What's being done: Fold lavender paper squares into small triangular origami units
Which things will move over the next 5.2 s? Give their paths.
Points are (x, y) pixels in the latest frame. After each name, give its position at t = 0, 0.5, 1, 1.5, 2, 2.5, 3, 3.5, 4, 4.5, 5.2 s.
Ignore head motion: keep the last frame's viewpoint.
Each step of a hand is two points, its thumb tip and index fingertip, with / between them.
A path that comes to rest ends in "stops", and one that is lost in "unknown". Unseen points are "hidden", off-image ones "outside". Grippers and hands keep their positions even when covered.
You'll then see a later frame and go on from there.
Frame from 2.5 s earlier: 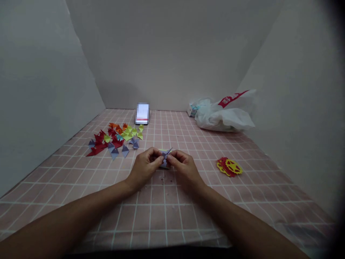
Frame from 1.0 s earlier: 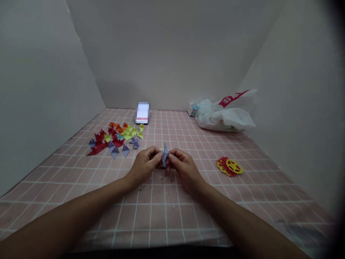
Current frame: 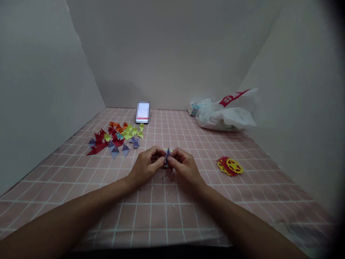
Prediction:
left hand: (165, 158)/(166, 157) (166, 158)/(165, 156) (165, 158)/(164, 156) (164, 154)/(164, 153) (165, 154)/(162, 156) (165, 156)/(163, 157) (166, 158)/(164, 159) (162, 156)/(162, 158) (166, 158)/(169, 159) (164, 155)/(163, 160) (167, 159)/(164, 164)

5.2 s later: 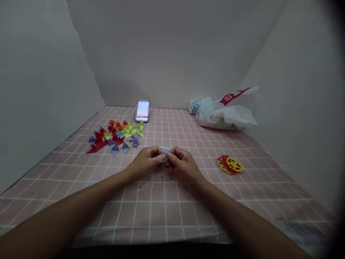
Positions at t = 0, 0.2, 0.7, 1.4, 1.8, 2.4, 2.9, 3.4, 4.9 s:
left hand: (167, 157)/(164, 162) (169, 159)/(167, 161) (166, 154)/(164, 151) (166, 157)/(165, 158) (167, 155)/(166, 159) (167, 157)/(164, 160) (166, 160)/(164, 163) (167, 163)/(165, 166) (169, 156)/(165, 161)

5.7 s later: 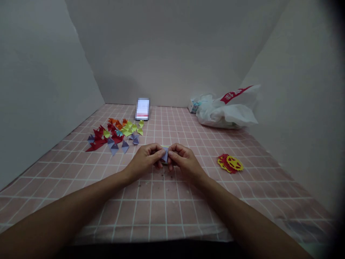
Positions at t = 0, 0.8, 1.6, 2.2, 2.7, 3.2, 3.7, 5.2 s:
left hand: (167, 151)/(165, 158) (169, 156)/(168, 162) (170, 159)/(166, 163) (167, 151)/(163, 157) (165, 150)/(162, 155) (167, 151)/(163, 157) (169, 155)/(165, 151) (166, 152)/(162, 152)

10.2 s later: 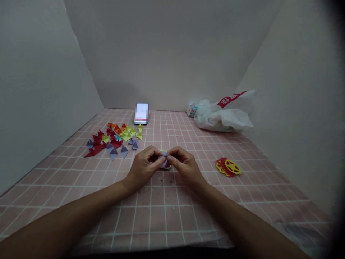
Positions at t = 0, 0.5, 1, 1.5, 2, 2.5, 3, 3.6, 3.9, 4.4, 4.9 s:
left hand: (164, 157)/(163, 160) (168, 160)/(166, 165) (165, 155)/(163, 163) (165, 154)/(162, 153) (163, 158)/(161, 156) (168, 161)/(166, 160) (165, 160)/(165, 162) (166, 157)/(165, 159) (167, 157)/(166, 160) (166, 160)/(166, 164) (165, 158)/(163, 162)

